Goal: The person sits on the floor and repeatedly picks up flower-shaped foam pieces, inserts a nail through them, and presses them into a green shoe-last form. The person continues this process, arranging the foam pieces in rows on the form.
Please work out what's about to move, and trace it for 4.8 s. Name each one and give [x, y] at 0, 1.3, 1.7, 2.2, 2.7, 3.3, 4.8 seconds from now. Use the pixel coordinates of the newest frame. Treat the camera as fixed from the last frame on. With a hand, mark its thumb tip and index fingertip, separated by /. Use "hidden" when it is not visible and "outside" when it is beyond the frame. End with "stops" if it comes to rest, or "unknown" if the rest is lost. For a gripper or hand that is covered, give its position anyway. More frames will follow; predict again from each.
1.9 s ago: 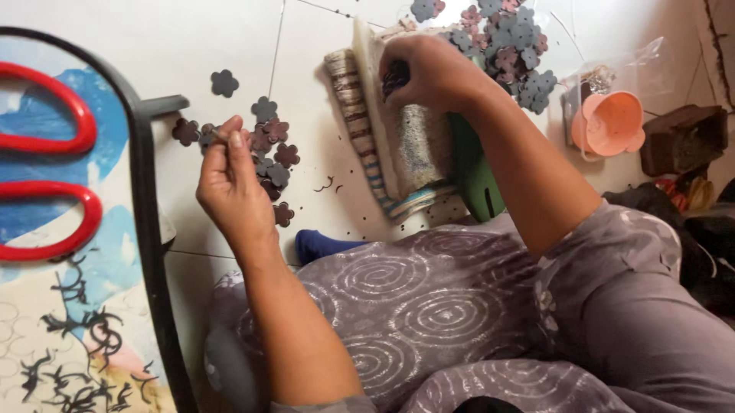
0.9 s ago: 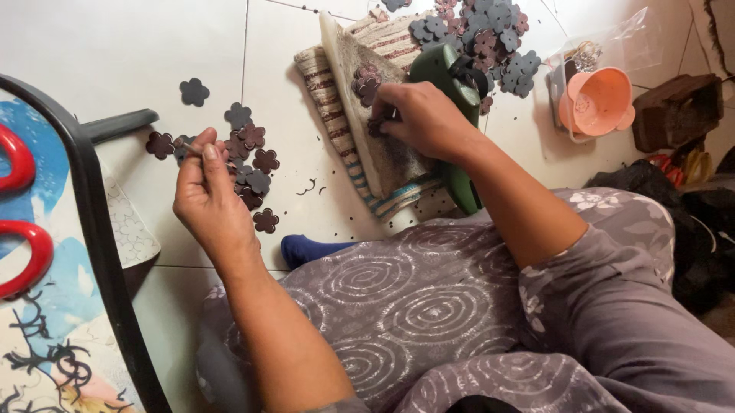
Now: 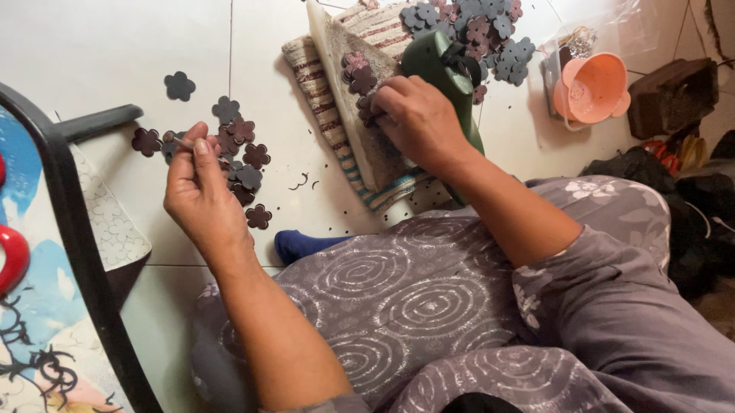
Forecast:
green shoe last: [446, 86] [465, 96] [471, 91] [480, 88] outside outside [475, 154]
long metal nail: [187, 143] [355, 130] [361, 127] [394, 127] [391, 124] [395, 124] [307, 128]
brown flower cutout: [371, 115] [388, 134] stops
left hand: [199, 141]/[204, 126] [372, 129]/[369, 117] [378, 126]/[377, 118] [397, 132]/[396, 118] [395, 133]/[390, 117] [396, 134]/[390, 119] [314, 124]/[314, 113]
right hand: [380, 120]/[380, 106] [429, 173]/[484, 100] [428, 172]/[484, 97] [447, 172]/[490, 92] [501, 201]/[563, 124] [519, 218]/[579, 124] [478, 212]/[486, 136]

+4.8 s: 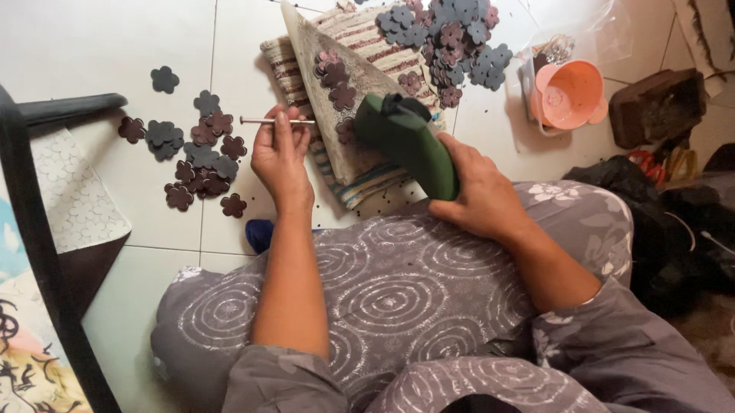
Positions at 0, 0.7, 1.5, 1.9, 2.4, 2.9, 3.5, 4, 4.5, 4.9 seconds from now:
green shoe last: [411, 143] [432, 99] [433, 99] [636, 57] [398, 92] [404, 82] [416, 71] [401, 109] [459, 73] [478, 70]
long metal nail: [277, 120] [319, 81] [339, 80] [349, 80] hidden hidden [345, 81] [276, 96] [334, 85] [325, 79]
left hand: [282, 117]/[284, 107] [332, 82]/[332, 74] [347, 83]/[346, 76] [352, 87]/[350, 76] [348, 97]/[348, 89] [350, 90]/[346, 79] [350, 88]/[346, 80] [290, 86]/[299, 81] [344, 96]/[331, 85] [338, 94]/[325, 95]
right hand: [433, 207]/[441, 132] [438, 173]/[463, 104] [440, 173]/[463, 103] [499, 173]/[546, 78] [421, 192]/[438, 101] [418, 168]/[447, 79] [419, 163]/[456, 72] [419, 181]/[438, 98] [453, 151]/[477, 87] [469, 150]/[485, 92]

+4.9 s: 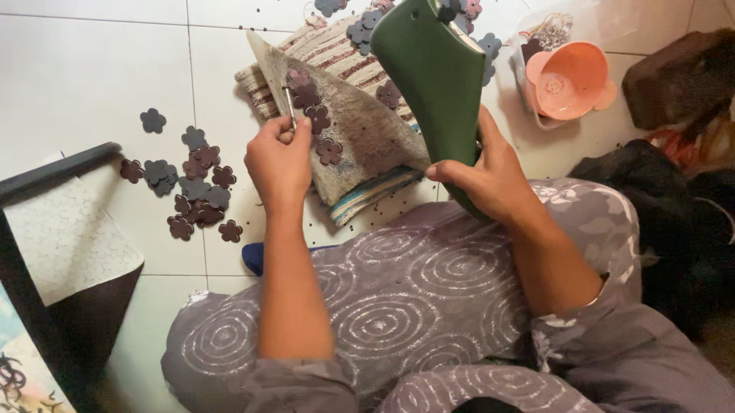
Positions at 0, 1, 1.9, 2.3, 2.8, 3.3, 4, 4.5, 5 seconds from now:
green shoe last: [436, 86] [421, 87] [404, 100] [400, 101] [395, 106] [389, 107] [327, 121] [347, 89] [351, 84]
long metal nail: [291, 108] [297, 85] [274, 101] [277, 106] [292, 109] [300, 109] stops
brown flower cutout: [307, 95] [309, 96] [307, 123] stops
brown flower cutout: [317, 118] [328, 151] stops
left hand: [305, 122]/[295, 122] [312, 102]/[299, 98] [291, 102]/[287, 97] [296, 107]/[292, 101] [304, 110]/[302, 103] [306, 112]/[302, 102] [307, 121]/[302, 114] [306, 117]/[299, 101] [304, 121]/[297, 104]
right hand: [434, 172]/[450, 106] [425, 169]/[440, 101] [415, 176]/[427, 109] [413, 177]/[425, 109] [411, 181]/[421, 110] [399, 189]/[404, 121] [364, 202]/[373, 109] [378, 209]/[391, 107] [375, 206]/[396, 112]

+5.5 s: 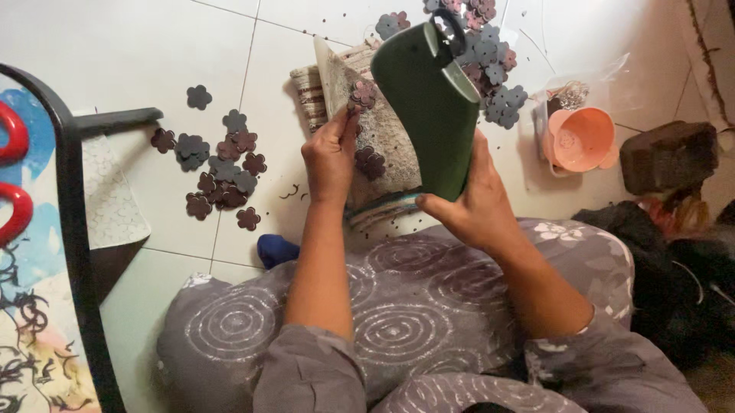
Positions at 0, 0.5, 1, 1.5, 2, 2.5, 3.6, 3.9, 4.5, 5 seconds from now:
green shoe last: [432, 106] [401, 148] [445, 116] [445, 115] [446, 113] [447, 114] [447, 117] [445, 117] [493, 109] [447, 175]
long metal nail: [350, 111] [282, 122] [359, 84] [344, 73] [374, 164] [377, 150] [383, 154] [400, 166] [407, 167] [406, 167]
left hand: [354, 118]/[350, 107] [283, 117]/[286, 106] [365, 94]/[352, 80] [351, 84]/[341, 80] [385, 167]/[374, 160] [391, 154]/[384, 152] [396, 157]/[395, 156] [407, 166]/[406, 159] [407, 171]/[409, 158] [397, 176]/[402, 163]
right hand: [423, 201]/[455, 121] [421, 217]/[435, 140] [445, 188]/[472, 121] [445, 185]/[475, 121] [448, 183]/[476, 121] [447, 184]/[477, 121] [448, 184]/[479, 121] [446, 185]/[478, 123] [485, 213]/[525, 128] [462, 261]/[488, 179]

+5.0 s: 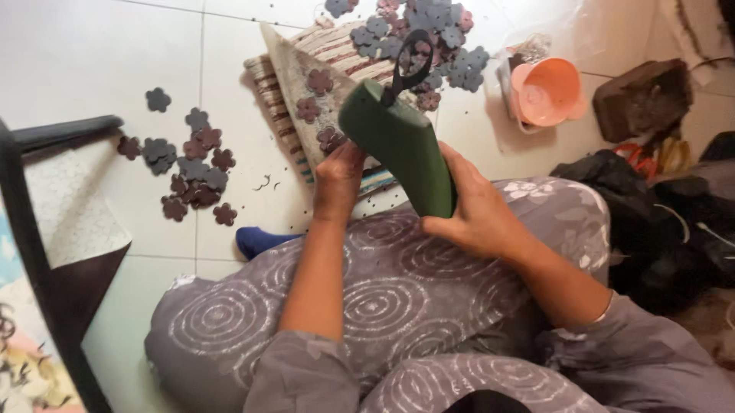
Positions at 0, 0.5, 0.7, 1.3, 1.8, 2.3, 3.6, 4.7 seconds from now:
green shoe last: [400, 140] [399, 142] [491, 103] [421, 163] [439, 122] [458, 100] [452, 99] [445, 100]
long metal nail: [367, 141] [368, 141] [368, 141] [344, 138] [317, 143] [342, 146] [303, 112] [312, 149]
brown flower cutout: [352, 148] [352, 148] [352, 148] [352, 148] [352, 148] [354, 145] [343, 163] [343, 163]
left hand: [362, 152]/[364, 138] [363, 151]/[365, 137] [367, 150]/[366, 134] [353, 142]/[352, 134] [327, 143]/[329, 136] [355, 144]/[344, 139] [329, 120]/[313, 112] [315, 145]/[317, 138]
right hand: [425, 225]/[441, 139] [425, 221]/[441, 141] [447, 229]/[471, 155] [455, 224]/[445, 140] [463, 198]/[468, 128] [472, 166]/[467, 118] [466, 166]/[464, 113] [462, 167]/[458, 109]

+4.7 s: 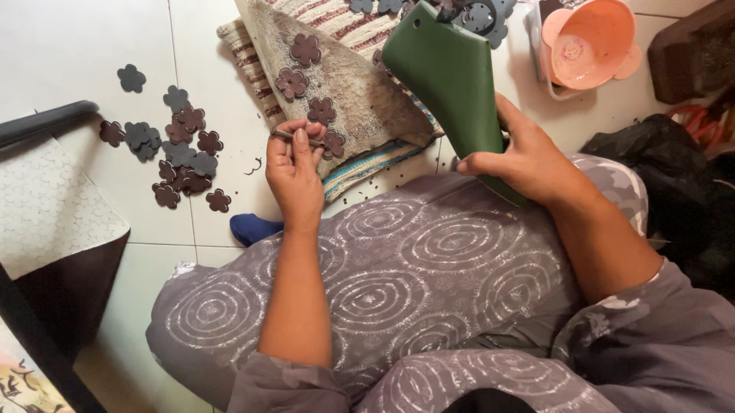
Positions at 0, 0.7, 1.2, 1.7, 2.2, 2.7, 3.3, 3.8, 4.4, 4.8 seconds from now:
green shoe last: [450, 83] [445, 91] [628, 144] [457, 145] [390, 163] [396, 149] [436, 96] [436, 93] [456, 72] [508, 41]
long metal nail: [297, 138] [317, 142] [328, 149] [332, 147] [313, 142] [249, 145] [308, 125] [313, 106] [283, 85] [327, 31]
brown flower cutout: [304, 49] [304, 49] [304, 49] [304, 49] [304, 49] [304, 49] [304, 49] [304, 49] [304, 49] [315, 63]
brown flower cutout: [292, 84] [292, 84] [292, 84] [292, 84] [292, 84] [292, 84] [292, 84] [292, 84] [296, 87] [403, 53]
brown flower cutout: [320, 111] [320, 111] [320, 111] [320, 111] [320, 111] [320, 111] [320, 111] [331, 102] [297, 91] [412, 50]
brown flower cutout: [332, 145] [332, 145] [332, 145] [332, 145] [332, 145] [332, 145] [333, 118] [331, 108] [293, 94] [393, 58]
left hand: [300, 134]/[303, 124] [326, 141]/[327, 132] [336, 152]/[332, 140] [336, 156]/[329, 142] [323, 148]/[322, 138] [261, 147]/[267, 137] [329, 130]/[321, 126] [330, 107]/[315, 100] [306, 92]/[286, 78] [358, 44]/[339, 18]
right hand: [466, 168]/[467, 91] [464, 176]/[466, 93] [452, 285]/[465, 172] [404, 281]/[410, 188] [428, 235]/[429, 145] [431, 216]/[425, 138] [449, 172]/[460, 100] [449, 171]/[461, 92] [462, 156]/[478, 82] [489, 132]/[513, 65]

